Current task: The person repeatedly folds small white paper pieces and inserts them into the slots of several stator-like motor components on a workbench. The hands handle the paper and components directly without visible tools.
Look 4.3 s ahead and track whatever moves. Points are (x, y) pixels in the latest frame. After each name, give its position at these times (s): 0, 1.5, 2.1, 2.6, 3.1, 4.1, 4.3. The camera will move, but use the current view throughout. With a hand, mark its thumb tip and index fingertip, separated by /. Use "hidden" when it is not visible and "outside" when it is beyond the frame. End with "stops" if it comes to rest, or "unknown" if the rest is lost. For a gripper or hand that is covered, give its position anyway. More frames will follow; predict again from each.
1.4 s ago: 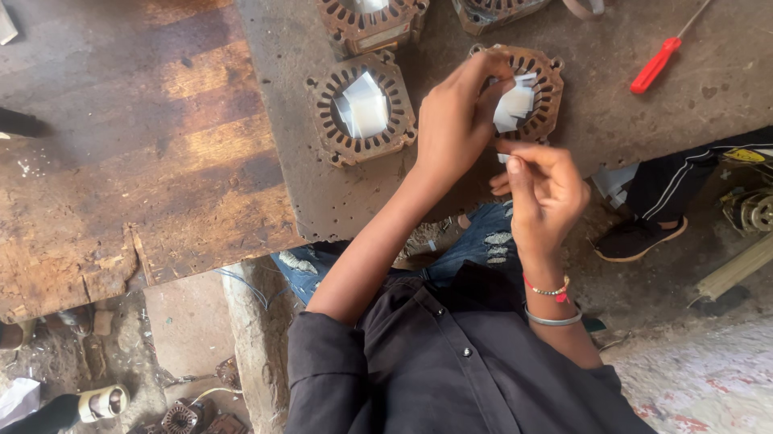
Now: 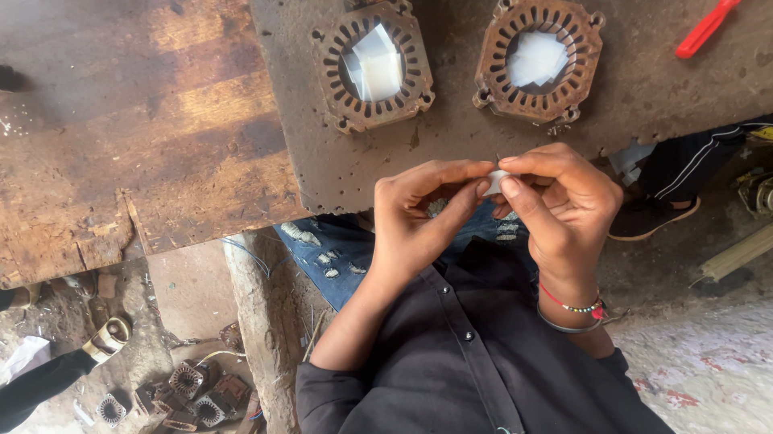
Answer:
small folded white paper strip: (500, 177) (485, 193) (506, 149) (518, 140) (518, 139) (534, 153) (527, 172)
translucent white paper piece: (493, 184) (478, 197) (377, 66) hidden hidden hidden hidden
translucent white paper piece: hidden hidden hidden hidden hidden (546, 62) (518, 168)
left hand: (479, 185)/(484, 164) (463, 204)/(462, 190) (371, 86)/(373, 77) (504, 70)/(525, 50) (521, 49)/(553, 29) (514, 102)/(543, 64) (514, 175)/(523, 148)
right hand: (508, 177)/(508, 163) (491, 192)/(487, 190) (512, 146)/(514, 141) (524, 143)/(526, 135) (522, 141)/(525, 135) (542, 155)/(549, 150) (538, 167)/(543, 163)

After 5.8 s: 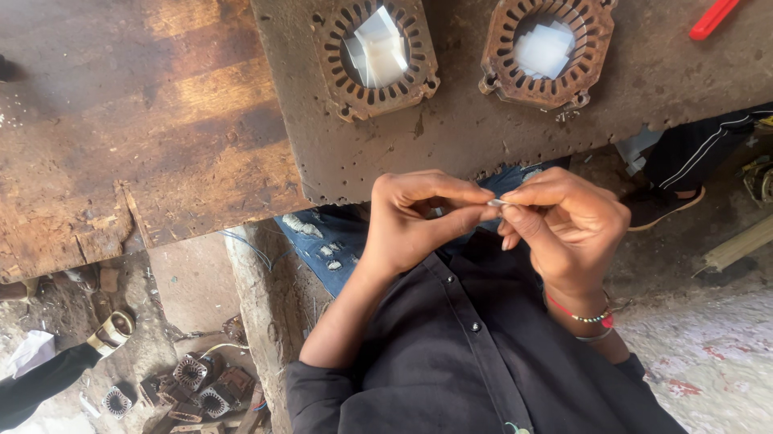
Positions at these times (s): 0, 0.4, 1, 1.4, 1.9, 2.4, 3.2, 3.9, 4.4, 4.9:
small folded white paper strip: (500, 203) (505, 201) (516, 150) (526, 131) (524, 129) (556, 130) (503, 159) (509, 188) (508, 165) (507, 143)
translucent white paper piece: (494, 204) (490, 202) (469, 156) (372, 58) (384, 56) stops
translucent white paper piece: hidden hidden hidden hidden hidden (525, 86) (499, 167) (503, 194) (503, 191) (484, 150)
left hand: (481, 216)/(485, 195) (469, 204)/(468, 187) (438, 171)/(445, 158) (381, 68)/(371, 59) (523, 49)/(554, 26) (487, 106)/(538, 55) (485, 172)/(486, 150) (487, 208)/(493, 182) (478, 197)/(481, 181) (461, 165)/(463, 148)
right hand: (508, 201)/(510, 197) (524, 194)/(495, 197) (534, 149)/(536, 138) (534, 132)/(537, 121) (535, 129)/(537, 121) (572, 131)/(574, 121) (511, 158)/(512, 150) (515, 186)/(519, 182) (521, 190)/(506, 185) (521, 142)/(519, 133)

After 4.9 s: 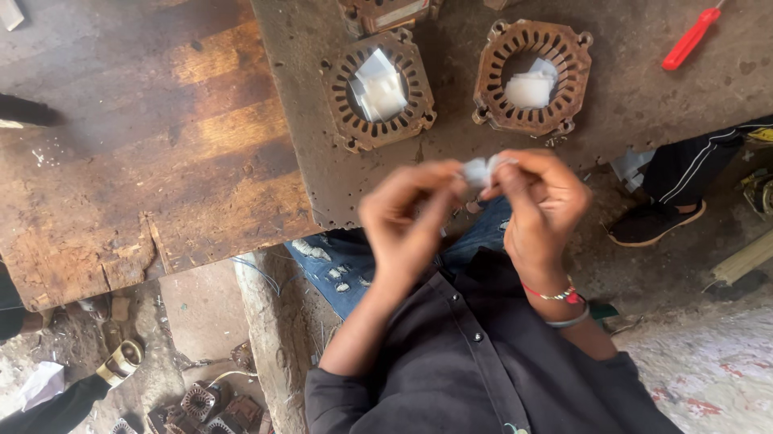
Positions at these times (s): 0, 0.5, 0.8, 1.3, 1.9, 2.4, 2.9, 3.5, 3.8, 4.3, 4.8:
small folded white paper strip: (495, 166) (509, 154) (512, 153) (509, 153) (512, 158) hidden hidden hidden hidden hidden hidden
translucent white paper piece: (473, 172) (386, 92) hidden hidden hidden hidden hidden hidden hidden hidden hidden
translucent white paper piece: hidden hidden hidden (538, 65) (504, 172) (464, 188) (452, 185) (457, 175) (460, 175) (398, 185) (419, 159)
left hand: (454, 186)/(455, 171) (389, 93)/(383, 81) (516, 86)/(524, 66) (520, 60)/(528, 46) (494, 173)/(500, 147) (444, 185)/(443, 171) (436, 192)/(435, 175) (443, 181)/(442, 160) (446, 184)/(444, 162) (382, 195)/(375, 180) (403, 169)/(392, 145)
right hand: (507, 165)/(505, 157) (514, 155)/(516, 148) (518, 155)/(518, 148) (515, 155)/(515, 148) (515, 162)/(518, 155) (718, 150)/outside (624, 131)/(628, 108) (468, 169)/(463, 157) (471, 172)/(471, 152) outside (678, 80)/(694, 59)

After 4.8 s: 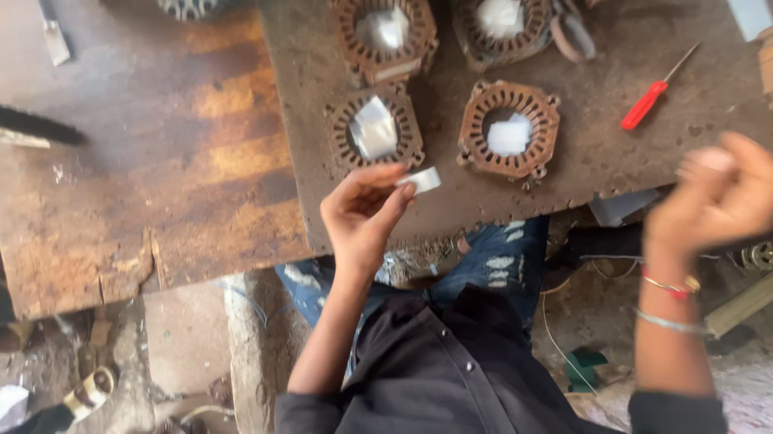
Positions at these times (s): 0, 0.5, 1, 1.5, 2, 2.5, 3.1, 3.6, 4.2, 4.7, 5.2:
small folded white paper strip: hidden hidden hidden hidden hidden hidden (478, 168) (529, 166) (528, 204) (525, 196) (491, 198)
translucent white paper piece: (422, 181) (425, 197) (430, 205) (441, 227) (444, 225) (425, 185) (384, 138) hidden hidden hidden hidden
translucent white paper piece: hidden hidden hidden hidden hidden hidden hidden hidden (529, 112) (531, 114) (476, 203)
left hand: (406, 189)/(398, 168) (411, 206)/(404, 183) (413, 210)/(412, 193) (431, 235)/(422, 218) (433, 234)/(420, 220) (415, 197)/(408, 178) (390, 145)/(388, 137) (443, 130)/(447, 115) (523, 108)/(524, 94) (504, 122)/(538, 90) (470, 214)/(472, 188)
right hand: (641, 126)/(652, 109) (433, 198)/(425, 179) (438, 208)/(432, 196) (454, 227)/(453, 223) (458, 226)/(454, 222) unknown

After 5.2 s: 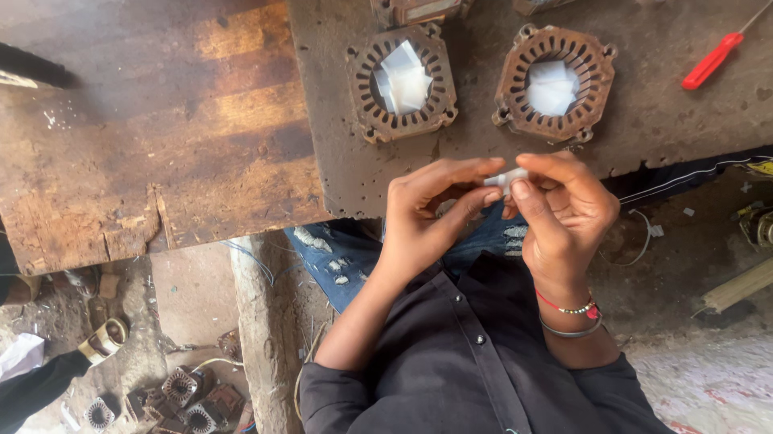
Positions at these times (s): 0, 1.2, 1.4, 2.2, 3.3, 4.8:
small folded white paper strip: (515, 176) (491, 210) (488, 209) hidden (528, 155) (504, 197)
translucent white paper piece: (499, 182) (483, 213) (482, 210) (481, 189) hidden hidden
left hand: (491, 194)/(496, 165) (466, 215)/(475, 188) (469, 222)/(474, 200) (464, 202)/(463, 179) (546, 96)/(554, 83) (475, 207)/(481, 183)
right hand: (517, 181)/(526, 162) (499, 206)/(501, 198) (495, 210)/(496, 202) (492, 194)/(488, 185) (541, 156)/(545, 148) (502, 198)/(504, 186)

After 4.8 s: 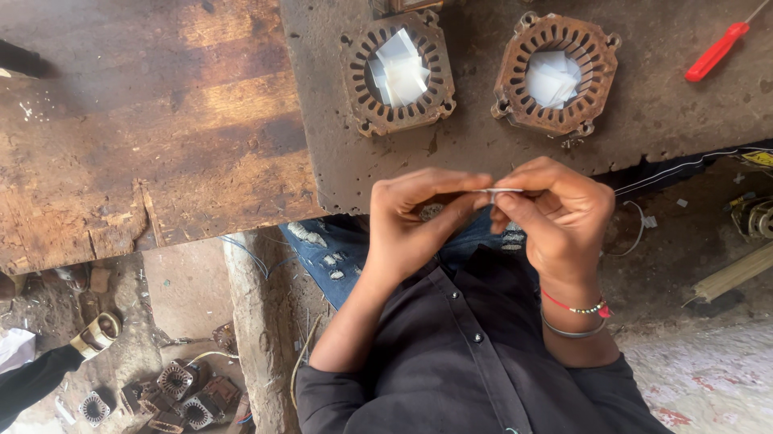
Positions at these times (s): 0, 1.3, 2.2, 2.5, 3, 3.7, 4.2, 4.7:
small folded white paper strip: (505, 190) (534, 138) (529, 144) (528, 145) (528, 143) (521, 170) (507, 180) (505, 200)
translucent white paper piece: (493, 195) (446, 131) hidden hidden hidden hidden hidden hidden
translucent white paper piece: hidden hidden hidden hidden (559, 56) (506, 179) (500, 189) (496, 202)
left hand: (475, 201)/(481, 177) (430, 148)/(431, 138) (541, 74)/(549, 64) (557, 55)/(563, 49) (549, 54)/(559, 28) (496, 183)/(502, 160) (484, 192)/(490, 171) (479, 205)/(488, 183)
right hand: (503, 192)/(505, 179) (530, 143)/(533, 136) (538, 146)/(543, 140) (536, 147)/(541, 141) (534, 144)/(541, 141) (522, 173)/(532, 154) (511, 182)/(517, 172) (515, 198)/(518, 191)

